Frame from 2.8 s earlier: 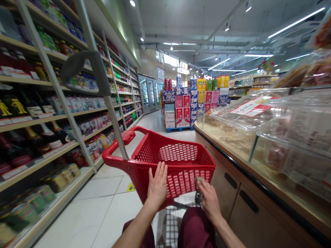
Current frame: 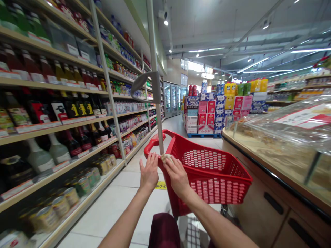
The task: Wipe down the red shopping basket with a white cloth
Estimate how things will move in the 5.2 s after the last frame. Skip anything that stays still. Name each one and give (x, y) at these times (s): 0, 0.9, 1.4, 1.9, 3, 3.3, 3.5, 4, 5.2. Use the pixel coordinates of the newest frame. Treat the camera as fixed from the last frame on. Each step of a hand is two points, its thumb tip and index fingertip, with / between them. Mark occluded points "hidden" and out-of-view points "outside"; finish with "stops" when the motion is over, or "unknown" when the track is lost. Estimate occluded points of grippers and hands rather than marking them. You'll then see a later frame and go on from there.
white cloth: (165, 157) (189, 163) (222, 167) (256, 177) (214, 167) (195, 165) (220, 168) (207, 167) (156, 119)
left hand: (152, 168)/(159, 156) (174, 175)/(180, 162) (184, 180)/(188, 166) (185, 180)/(187, 165) (182, 183)/(185, 166) (180, 180)/(183, 166) (181, 181)/(184, 166) (181, 181)/(185, 167) (147, 170)/(154, 155)
right hand: (171, 177)/(164, 171) (199, 175)/(190, 165) (222, 179)/(211, 168) (250, 187)/(241, 176) (218, 180)/(208, 169) (207, 181)/(196, 169) (220, 180)/(211, 169) (212, 180)/(202, 169) (164, 140)/(155, 134)

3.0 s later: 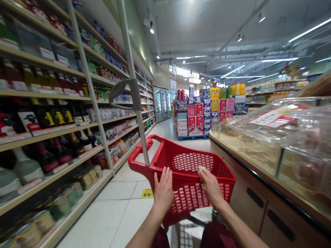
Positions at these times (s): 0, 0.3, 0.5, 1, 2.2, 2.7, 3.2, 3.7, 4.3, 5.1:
white cloth: (200, 168) (181, 168) (206, 169) (194, 169) (138, 125) (151, 191) (155, 179) (169, 169) (184, 186) (202, 176)
left hand: (168, 188)/(172, 171) (167, 186)/(170, 170) (167, 187)/(170, 171) (167, 186)/(171, 171) (131, 179)/(139, 161) (131, 179)/(140, 162) (133, 178)/(140, 162) (145, 176)/(147, 160) (159, 182)/(165, 167) (175, 184)/(180, 171)
right hand: (204, 181)/(194, 171) (193, 183)/(183, 172) (206, 181)/(197, 170) (198, 182)/(189, 171) (147, 146)/(138, 140) (153, 194)/(146, 190) (158, 191)/(152, 186) (173, 188)/(166, 183) (188, 194)/(181, 188) (207, 193)/(200, 185)

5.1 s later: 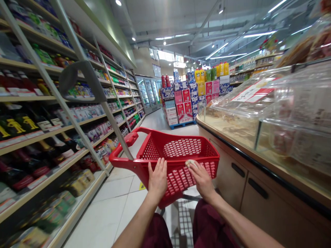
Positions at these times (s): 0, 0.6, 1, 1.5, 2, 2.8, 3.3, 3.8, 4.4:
white cloth: (190, 163) (203, 172) (210, 170) (218, 151) (206, 161) (183, 173) (172, 169) (158, 159) (149, 171)
left hand: (163, 176)/(167, 162) (173, 175)/(176, 162) (176, 173)/(180, 162) (176, 173)/(180, 161) (170, 173)/(173, 161) (160, 176)/(164, 161) (151, 176)/(155, 160) (135, 175)/(139, 159) (119, 174)/(126, 158)
right hand: (195, 178)/(188, 172) (208, 177)/(200, 172) (217, 175)/(207, 169) (226, 168)/(217, 159) (211, 173)/(203, 167) (187, 177)/(179, 174) (177, 178)/(169, 174) (167, 176)/(157, 173) (153, 177)/(145, 175)

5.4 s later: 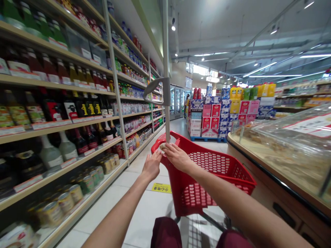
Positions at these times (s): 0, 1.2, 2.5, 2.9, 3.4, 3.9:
white cloth: (163, 147) (163, 128) (220, 170) (255, 179) (249, 188) (227, 198)
left hand: (156, 164)/(163, 155) (155, 167)/(163, 156) (176, 174)/(181, 163) (180, 176)/(184, 164) stops
right hand: (169, 156)/(162, 152) (170, 140)/(162, 136) (218, 180)/(209, 169) (251, 194)/(243, 182) (253, 204)/(243, 191) (232, 202)/(222, 193)

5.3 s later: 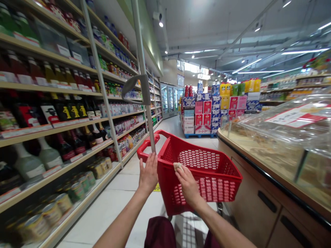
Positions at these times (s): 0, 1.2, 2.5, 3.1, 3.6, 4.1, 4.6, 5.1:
white cloth: (177, 165) (159, 166) (235, 168) (213, 164) (174, 159) (143, 121) (152, 158) (159, 170)
left hand: (154, 172)/(158, 157) (144, 166)/(152, 155) (167, 171)/(173, 160) (169, 174)/(174, 161) (143, 168)/(148, 153) (141, 171)/(149, 155) stops
right hand: (183, 183)/(175, 177) (162, 174)/(156, 169) (234, 177)/(225, 168) (217, 175)/(209, 166) (177, 168)/(171, 160) (152, 140)/(142, 137) (157, 166)/(149, 163) (165, 185)/(157, 182)

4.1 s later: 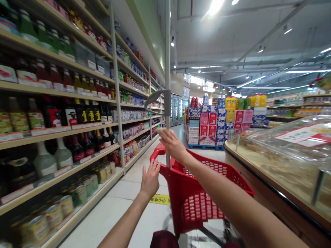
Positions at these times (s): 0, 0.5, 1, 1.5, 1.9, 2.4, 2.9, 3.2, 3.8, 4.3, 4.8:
white cloth: (160, 130) (165, 166) (170, 179) (180, 194) (213, 174) (244, 180) (221, 177) (236, 180) (217, 174) (210, 171) (186, 157)
red wheeled shopping basket with gray pole: (202, 186) (202, 186) (202, 186) (202, 186) (202, 186) (202, 186) (202, 186) (202, 186) (202, 186) (198, 167) (200, 161)
left hand: (152, 178)/(160, 163) (153, 178)/(161, 164) (153, 178)/(160, 164) (168, 176)/(174, 163) (177, 179)/(181, 168) (193, 181)/(195, 173) (195, 186)/(199, 174) (194, 186)/(197, 174) (192, 183)/(194, 171) (180, 171)/(182, 163) (174, 164)/(175, 157)
right hand: (167, 148)/(158, 144) (169, 174)/(161, 170) (175, 195)/(168, 191) (183, 197)/(177, 193) (217, 186)/(209, 174) (240, 191)/(230, 180) (232, 190)/(223, 179) (236, 190)/(228, 179) (225, 187)/(216, 176) (215, 182)/(208, 172) (188, 165)/(184, 157)

